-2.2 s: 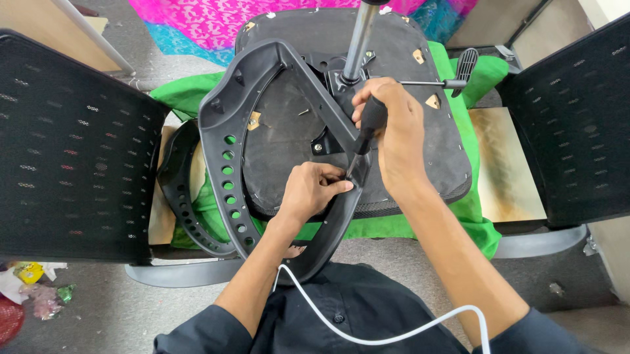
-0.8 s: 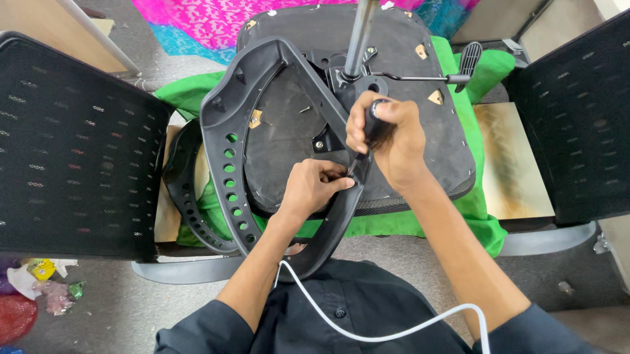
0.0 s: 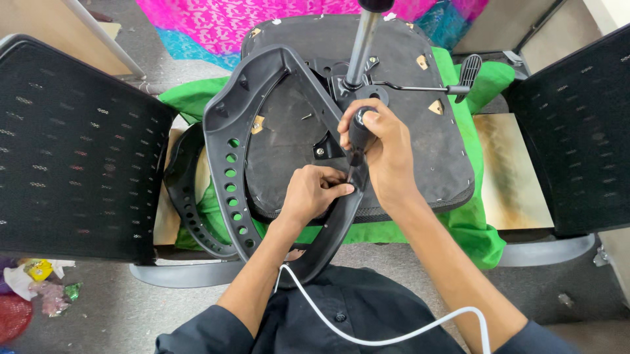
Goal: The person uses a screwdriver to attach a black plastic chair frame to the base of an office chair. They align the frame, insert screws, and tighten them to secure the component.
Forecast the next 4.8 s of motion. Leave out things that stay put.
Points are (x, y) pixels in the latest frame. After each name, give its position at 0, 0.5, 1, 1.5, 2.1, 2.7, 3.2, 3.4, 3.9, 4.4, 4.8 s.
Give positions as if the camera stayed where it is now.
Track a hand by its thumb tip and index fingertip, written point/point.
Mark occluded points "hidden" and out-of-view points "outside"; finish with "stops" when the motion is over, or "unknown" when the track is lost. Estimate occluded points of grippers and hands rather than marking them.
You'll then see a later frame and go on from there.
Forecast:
black-handled screwdriver: (358, 141) (368, 138) (368, 136) (384, 134) (367, 141) (374, 130) (378, 128) (378, 127) (378, 130) (379, 133) (380, 137)
right hand: (375, 118)/(352, 122) (396, 112)/(368, 119) (394, 109)/(364, 123) (424, 99)/(386, 120) (391, 110)/(372, 119) (358, 136)/(376, 99) (374, 134)/(382, 90) (379, 133)/(379, 93) (395, 126)/(384, 120) (370, 143)/(372, 130) (389, 155)/(358, 130)

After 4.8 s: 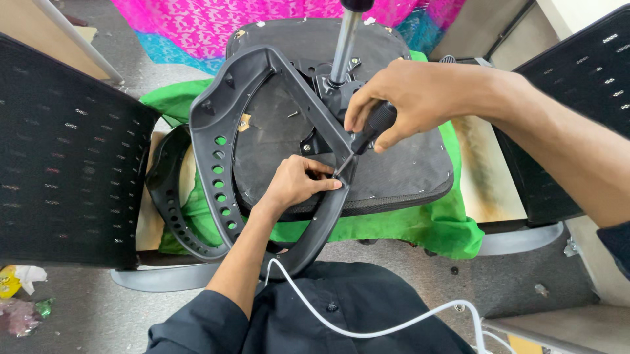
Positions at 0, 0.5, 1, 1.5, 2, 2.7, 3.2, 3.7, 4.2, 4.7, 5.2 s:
black-handled screwdriver: (369, 132) (365, 127) (363, 126) (365, 128) (372, 135) (369, 128) (370, 133) (380, 131) (371, 114) (332, 145) (331, 146)
small metal screw: hidden hidden hidden hidden hidden hidden hidden (338, 174) (302, 140) (271, 147) (270, 147)
left hand: (337, 186)/(330, 171) (333, 184)/(331, 168) (334, 183)/(332, 168) (333, 182)/(332, 168) (334, 182)/(331, 167) (335, 183)/(331, 172) (335, 181)/(331, 170) (335, 181)/(331, 169) (335, 181)/(327, 176) (320, 181)/(311, 178) (270, 151)/(268, 142)
right hand: (378, 149)/(347, 126) (367, 141)/(362, 122) (352, 134)/(369, 121) (356, 152)/(351, 120) (374, 158)/(352, 125) (362, 144)/(364, 121) (371, 152)/(354, 122) (375, 139)/(371, 118) (373, 112)/(379, 100) (340, 137)/(346, 131) (338, 139)/(344, 133)

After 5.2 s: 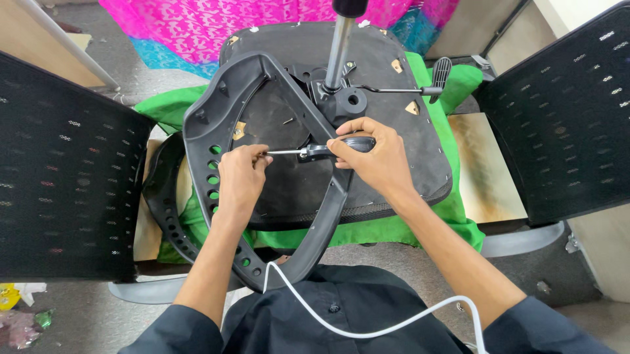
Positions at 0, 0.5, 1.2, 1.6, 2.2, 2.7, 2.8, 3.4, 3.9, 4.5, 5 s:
black-handled screwdriver: (327, 149) (342, 153) (362, 137) (339, 140) (323, 157) (329, 156) (326, 160) (319, 165) (317, 154) (315, 163) (325, 167)
small metal screw: (266, 152) (271, 152) (279, 152) stops
left hand: (267, 156)/(265, 146) (275, 165)/(268, 142) (234, 187)/(197, 164) (304, 212)/(298, 202) (321, 229)/(316, 218) (323, 230)/(318, 219) (323, 229)/(318, 218) (324, 227)/(319, 219) (324, 225)/(318, 215) (325, 225)/(319, 216) (324, 225)/(320, 221)
right hand: (333, 143)/(339, 136) (351, 150)/(357, 143) (355, 140)/(374, 106) (326, 148)/(334, 109) (315, 166)/(311, 125) (324, 171)/(313, 139) (322, 171)/(312, 145) (314, 135)/(312, 164) (321, 114)/(303, 131) (318, 126)/(304, 145) (330, 128)/(324, 170)

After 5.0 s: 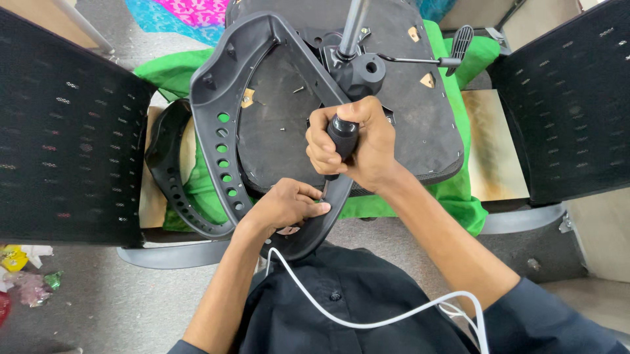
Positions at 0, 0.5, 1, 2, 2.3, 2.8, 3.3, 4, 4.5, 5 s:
black-handled screwdriver: (339, 148) (343, 141) (334, 133) (352, 148) (347, 141) (345, 146) (352, 147) (349, 152) (346, 141) (339, 147)
black plastic armrest frame: (218, 103) (216, 99) (211, 97) (229, 83) (225, 77) (232, 89) (236, 97) stops
left hand: (328, 208)/(323, 203) (325, 207)/(322, 201) (323, 208)/(319, 201) (330, 219)/(321, 220) (333, 212)/(323, 212) (335, 212)/(322, 217) (330, 217)/(317, 215) stops
right hand: (346, 105)/(337, 150) (351, 94)/(340, 128) (343, 87)/(323, 113) (360, 107)/(337, 134) (347, 105)/(338, 108) (331, 157)/(338, 113) (332, 159)/(343, 117) (326, 161)/(334, 129) (344, 140)/(336, 98) (330, 156)/(326, 106)

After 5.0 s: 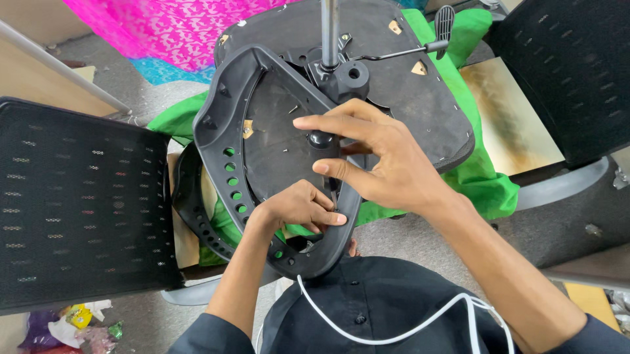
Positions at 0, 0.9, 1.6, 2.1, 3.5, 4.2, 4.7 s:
black-handled screwdriver: (326, 159) (333, 153) (328, 154) (328, 153) (333, 149) (342, 148) (336, 151)
right hand: (320, 169)/(303, 123) (328, 156)/(311, 118) (325, 166)/(308, 118) (323, 170)/(310, 118) (326, 162)/(316, 112) (341, 152)/(325, 114) (327, 161)/(317, 113)

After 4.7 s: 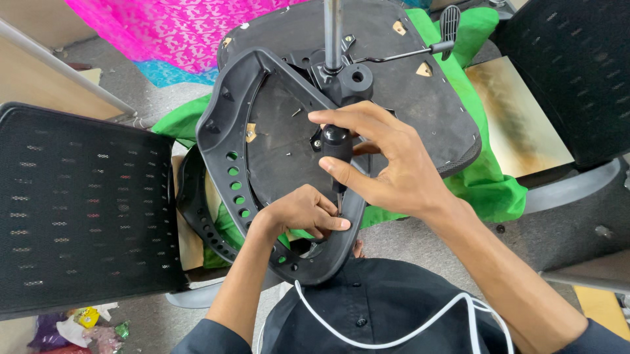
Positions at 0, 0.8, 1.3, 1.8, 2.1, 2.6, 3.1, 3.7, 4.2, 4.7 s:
black-handled screwdriver: (337, 155) (334, 153) (334, 160) (343, 155) (343, 154) (344, 153) (349, 148) (351, 146) (354, 144) (358, 144)
left hand: (348, 225)/(334, 231) (348, 223)/(336, 228) (348, 223)/(336, 229) (347, 223)/(336, 228) (348, 222)/(336, 228) (347, 222)/(336, 227) (346, 220)/(337, 224) (344, 218)/(334, 208) (339, 214)/(337, 203) (338, 210)/(338, 201)
right hand: (328, 166)/(317, 118) (329, 167)/(321, 116) (323, 175)/(322, 134) (346, 163)/(327, 124) (333, 158)/(326, 117) (329, 163)/(328, 123) (332, 162)/(334, 111) (341, 160)/(342, 109) (352, 157)/(343, 105) (356, 155)/(347, 104)

